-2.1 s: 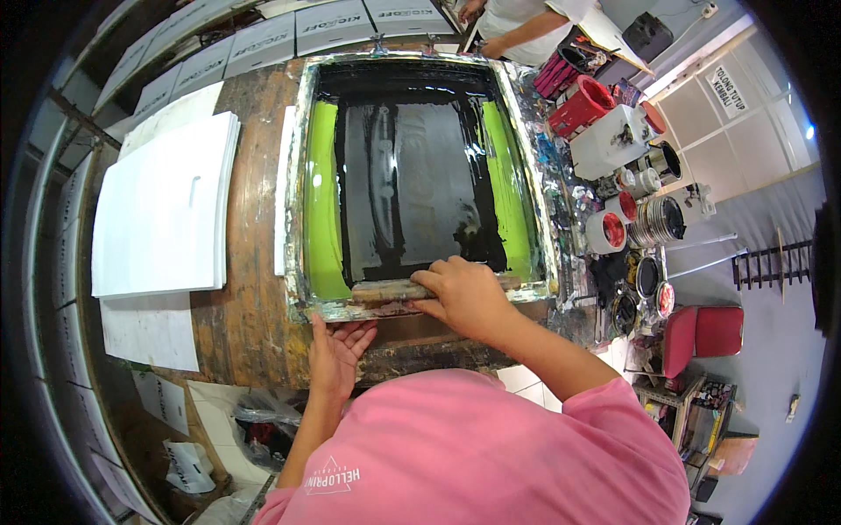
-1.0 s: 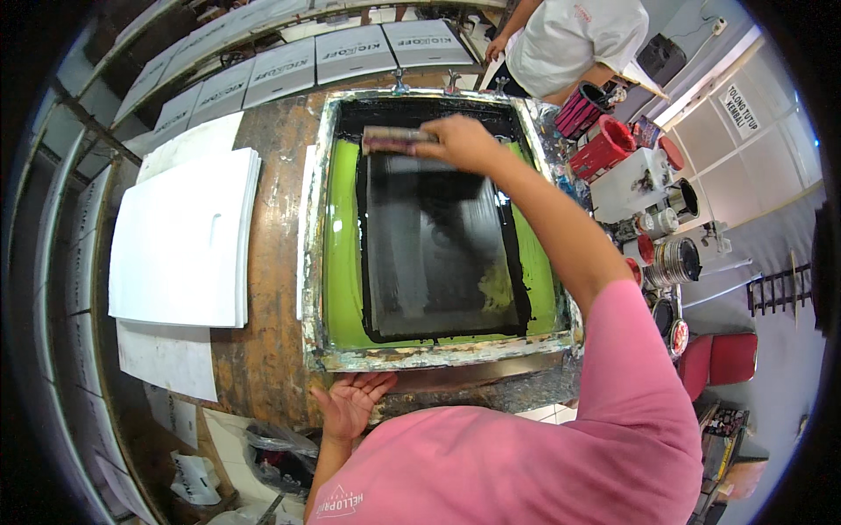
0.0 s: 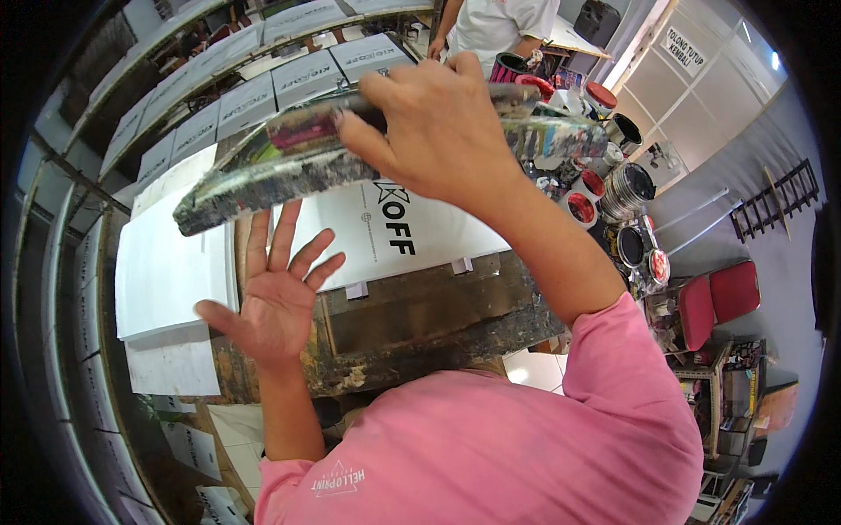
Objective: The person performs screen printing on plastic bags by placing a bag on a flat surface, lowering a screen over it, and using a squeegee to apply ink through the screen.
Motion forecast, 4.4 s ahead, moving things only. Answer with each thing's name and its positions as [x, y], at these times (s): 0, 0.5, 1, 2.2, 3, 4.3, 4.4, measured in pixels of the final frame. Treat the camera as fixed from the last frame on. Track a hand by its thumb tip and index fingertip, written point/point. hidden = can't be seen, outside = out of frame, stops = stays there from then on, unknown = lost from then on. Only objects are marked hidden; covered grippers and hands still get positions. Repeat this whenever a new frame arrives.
wooden squeegee: [401, 112] [385, 64] [395, 75] [355, 66] [406, 193] [415, 273] [415, 273]
screen printing frame: [394, 138] [376, 103] [384, 113] [318, 109] [390, 200] [396, 205] [397, 205]
white plastic bag: [388, 223] [388, 223] [386, 214] [207, 255] [209, 136] stops
left hand: [196, 308]/[272, 210] [360, 302]/[310, 275] [346, 263]/[310, 248] [166, 232]/[144, 222] [288, 330]/[324, 317] stops
right hand: [352, 127]/[386, 110] [326, 57]/[390, 64] [335, 66]/[383, 68] [357, 64]/[384, 28] [391, 206]/[384, 190] [390, 290]/[402, 271] [390, 288]/[402, 269]

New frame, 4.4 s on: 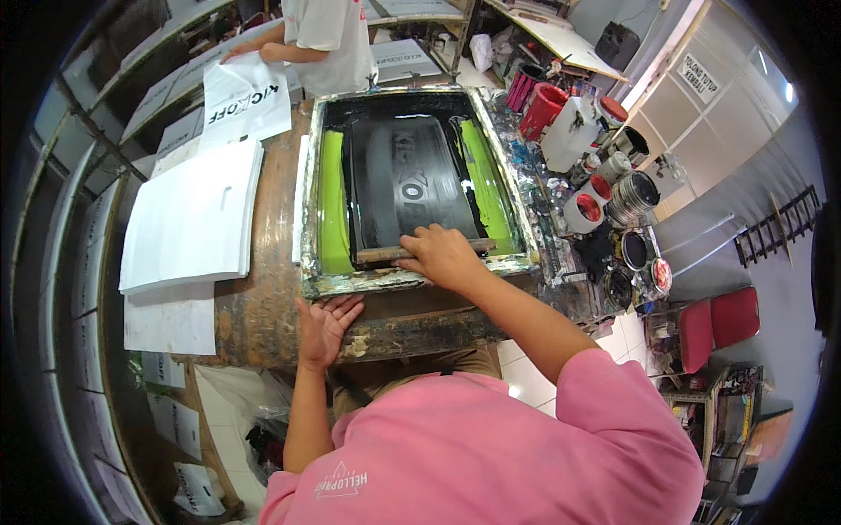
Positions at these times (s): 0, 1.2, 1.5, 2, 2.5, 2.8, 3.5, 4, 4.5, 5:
wooden squeegee: [426, 251] [407, 54] [418, 138] [422, 260] [402, 129] [405, 172] [418, 77] [398, 23] [405, 31] [415, 63]
screen printing frame: [415, 185] [401, 87] [408, 127] [410, 182] [401, 190] [405, 183] [405, 97] [396, 45] [390, 65] [391, 89]
white plastic bag: [392, 194] [392, 194] [392, 194] [392, 194] [392, 194] [392, 194] [392, 194] [402, 185] [327, 210] [215, 213]
left hand: [293, 297]/[337, 286] [368, 277]/[324, 244] [223, 252]/[302, 204] [289, 301]/[343, 292] [281, 319]/[339, 300] [282, 314]/[337, 290] [364, 259]/[326, 225] [355, 225]/[326, 204] [223, 238]/[208, 222] [212, 213]/[202, 196]
right hand: [400, 263]/[414, 246] [372, 43]/[412, 45] [377, 147]/[397, 103] [403, 276]/[402, 249] [378, 140]/[388, 130] [381, 179]/[397, 171] [376, 84]/[411, 75] [367, 4]/[420, 27] [370, 33]/[413, 31] [384, 73]/[408, 26]

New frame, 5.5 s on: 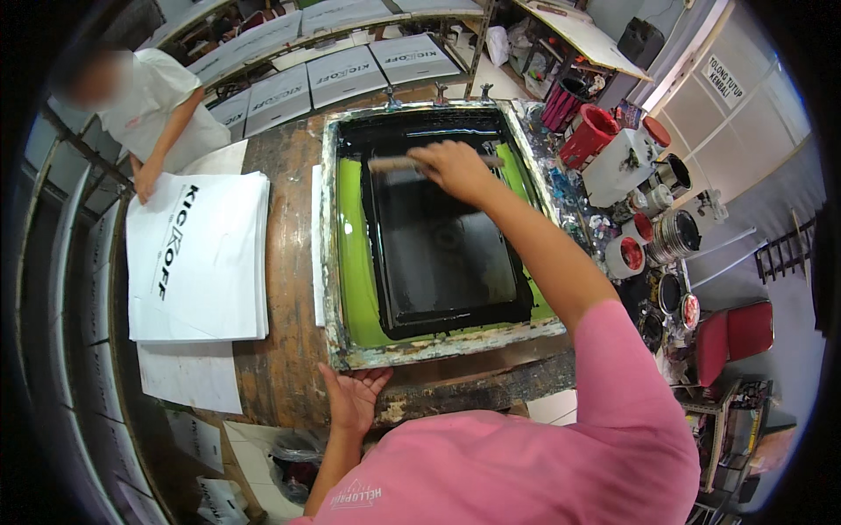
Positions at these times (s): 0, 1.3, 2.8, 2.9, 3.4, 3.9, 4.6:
wooden squeegee: [436, 163] [466, 322] [453, 105] [451, 110] [440, 115] [463, 326] [426, 156]
screen printing frame: [439, 230] [452, 241] [434, 161] [424, 163] [410, 158] [429, 225] [435, 233]
white plastic bag: hidden hidden [329, 274] [297, 293] [224, 301] stops
left hand: [316, 364]/[358, 345] [306, 369]/[356, 348] [201, 300]/[189, 285] [177, 307]/[166, 291] [172, 267]/[154, 249] [326, 354]/[377, 339] [310, 386]/[367, 358]
right hand: [424, 174]/[412, 158] [434, 332]/[449, 306] [417, 114]/[470, 95] [418, 122]/[468, 101] [432, 123]/[465, 68] [448, 342]/[454, 317] [403, 169]/[415, 156]

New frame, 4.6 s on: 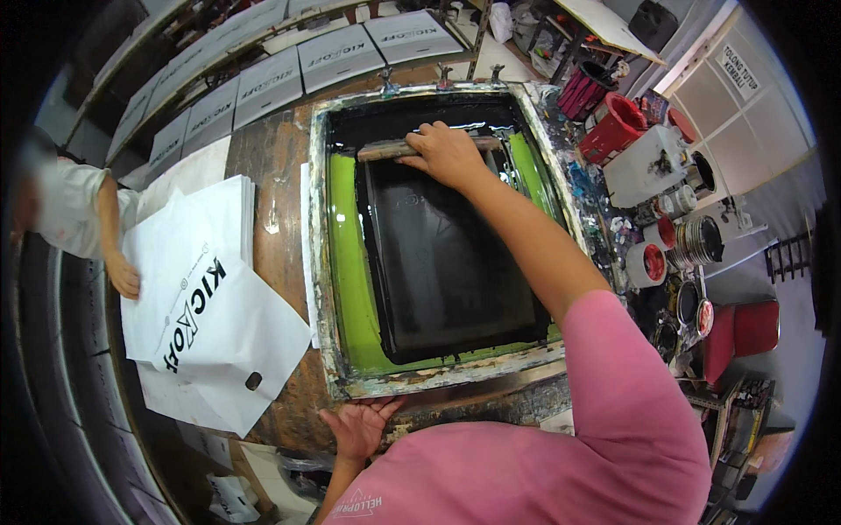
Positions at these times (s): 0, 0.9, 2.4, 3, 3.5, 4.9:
wooden squeegee: [428, 147] [526, 252] [480, 107] [449, 214] [422, 154] [513, 193]
screen printing frame: [440, 236] [491, 263] [429, 200] [445, 235] [437, 238] [502, 247]
white plastic bag: [423, 347] [423, 347] [220, 306] [205, 298] stops
left hand: [311, 410]/[370, 376] [376, 349]/[338, 297] [149, 334]/[123, 322] [324, 386]/[367, 360] [329, 389]/[362, 367] [387, 342]/[338, 301]
right hand: [402, 164]/[416, 148] [439, 283]/[498, 239] [439, 122]/[515, 44] [441, 229]/[429, 207] [396, 172]/[410, 155] [424, 219]/[491, 166]

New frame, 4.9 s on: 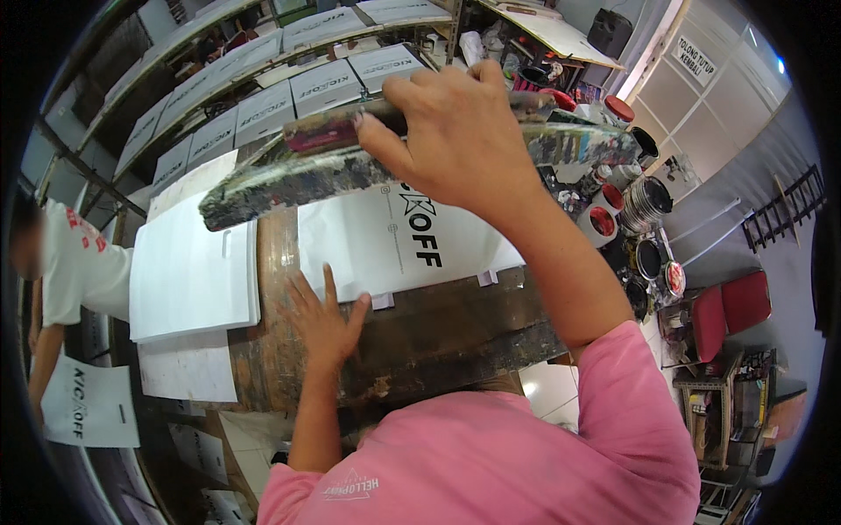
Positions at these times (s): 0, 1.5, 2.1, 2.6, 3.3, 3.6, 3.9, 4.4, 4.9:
wooden squeegee: [414, 121] [391, 80] [426, 139] [436, 302] [393, 148] [400, 116] [383, 125] [408, 118] [405, 116]
screen printing frame: [414, 151] [392, 118] [419, 150] [416, 212] stops
white plastic bag: [407, 236] [223, 283] [202, 277] [202, 277] [202, 277] [202, 277] [202, 277] hidden hidden
left hand: [366, 297]/[326, 266] [183, 299]/[168, 277] [315, 287]/[320, 240] [304, 341]/[341, 328] [301, 373]/[339, 354] [295, 374]/[335, 359] [294, 382]/[339, 358] stops
right hand: [367, 129]/[406, 114] [356, 86]/[392, 52] [374, 158]/[406, 102] [422, 321]/[423, 298] [375, 159]/[384, 147] [382, 128]/[393, 118] [366, 132]/[375, 121] [392, 126]/[402, 115] [387, 125]/[398, 116]

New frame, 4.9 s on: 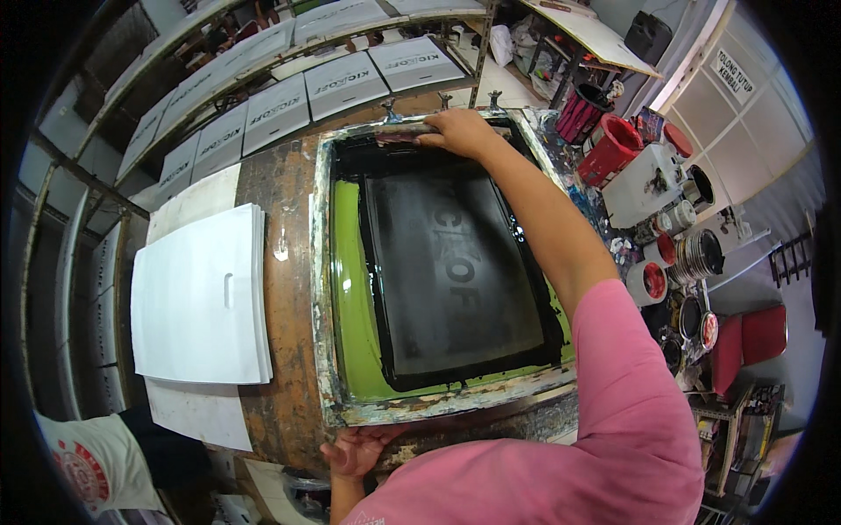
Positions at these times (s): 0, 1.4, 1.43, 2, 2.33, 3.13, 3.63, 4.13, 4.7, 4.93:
wooden squeegee: [440, 133] [479, 378] [480, 376] [507, 193] [477, 83] [451, 147] [478, 374] [441, 237] [462, 292] [489, 371]
screen printing frame: [447, 262] [460, 285] [462, 296] [487, 261] [481, 170] [422, 243] [451, 276] [441, 265] [452, 263] [463, 283]
white plastic bag: [463, 384] [463, 384] [463, 384] [463, 384] [462, 306] [222, 336] [203, 330] stops
left hand: [314, 449]/[359, 422] [304, 436]/[352, 413] [298, 438]/[348, 413] [413, 378]/[358, 341] [401, 338]/[357, 308] [170, 370]/[146, 358] [319, 410]/[369, 383] [316, 431]/[372, 400] [308, 424]/[365, 400] [295, 434]/[355, 414]
right hand: [418, 143]/[431, 131] [454, 390]/[470, 364] [456, 390]/[472, 363] [425, 207]/[497, 171] [391, 37]/[513, 122] [430, 164]/[482, 76] [459, 391]/[466, 368] [420, 253]/[426, 232] [436, 303]/[451, 281] [461, 386]/[473, 361]

